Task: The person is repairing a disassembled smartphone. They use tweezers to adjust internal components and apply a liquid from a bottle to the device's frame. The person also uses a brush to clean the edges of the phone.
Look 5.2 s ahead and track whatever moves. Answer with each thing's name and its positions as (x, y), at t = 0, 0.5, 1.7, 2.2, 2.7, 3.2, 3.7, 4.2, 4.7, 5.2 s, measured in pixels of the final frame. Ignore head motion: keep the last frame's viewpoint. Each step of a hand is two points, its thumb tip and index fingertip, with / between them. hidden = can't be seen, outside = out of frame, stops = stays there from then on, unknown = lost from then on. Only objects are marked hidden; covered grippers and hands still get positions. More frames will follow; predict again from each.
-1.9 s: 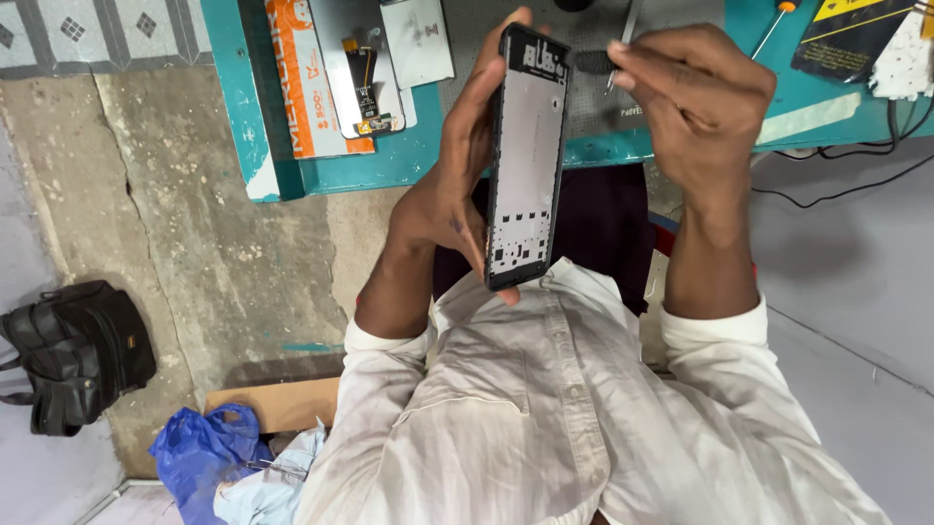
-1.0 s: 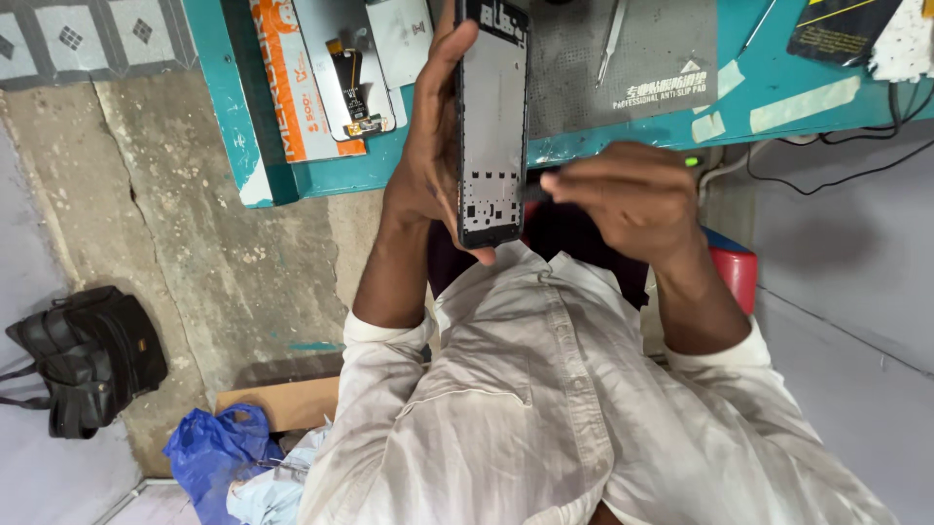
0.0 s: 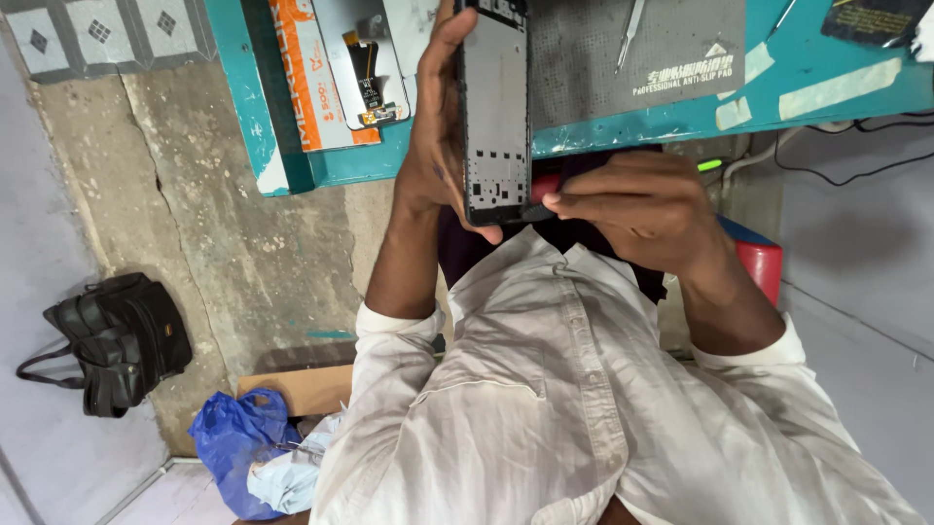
black smartphone frame: (496, 108) (494, 108) (501, 60) (492, 60) stops
green toothbrush: (622, 190) (620, 195) hidden (767, 14) stops
dark liquid bottle: outside outside outside outside outside outside outside outside outside (553, 8)
left hand: (499, 250)/(467, 25) (509, 245)/(468, 27) (538, 170)/outside (520, 176)/outside (492, 190)/outside (499, 193)/outside (501, 190)/outside (506, 183)/outside stops
right hand: (575, 190)/(560, 191) (575, 193)/(559, 191) outside unknown

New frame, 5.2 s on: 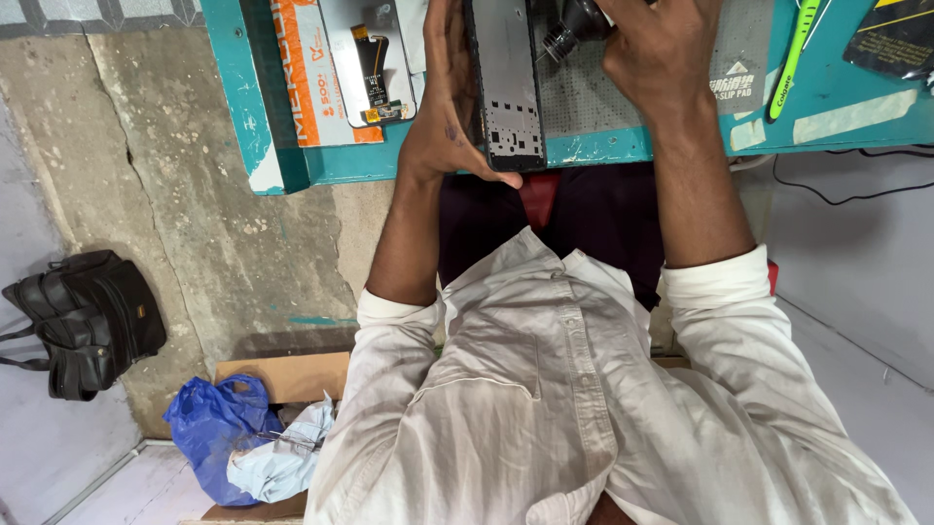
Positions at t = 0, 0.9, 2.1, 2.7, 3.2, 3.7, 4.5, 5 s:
dark liquid bottle: (582, 25) (576, 45) hidden hidden hidden hidden hidden hidden
left hand: (518, 192)/outside (519, 172)/(416, 1) (539, 169)/outside (538, 174)/outside (530, 178)/outside (526, 190)/outside stops
right hand: (653, 4)/outside (627, 19)/(574, 9) unknown

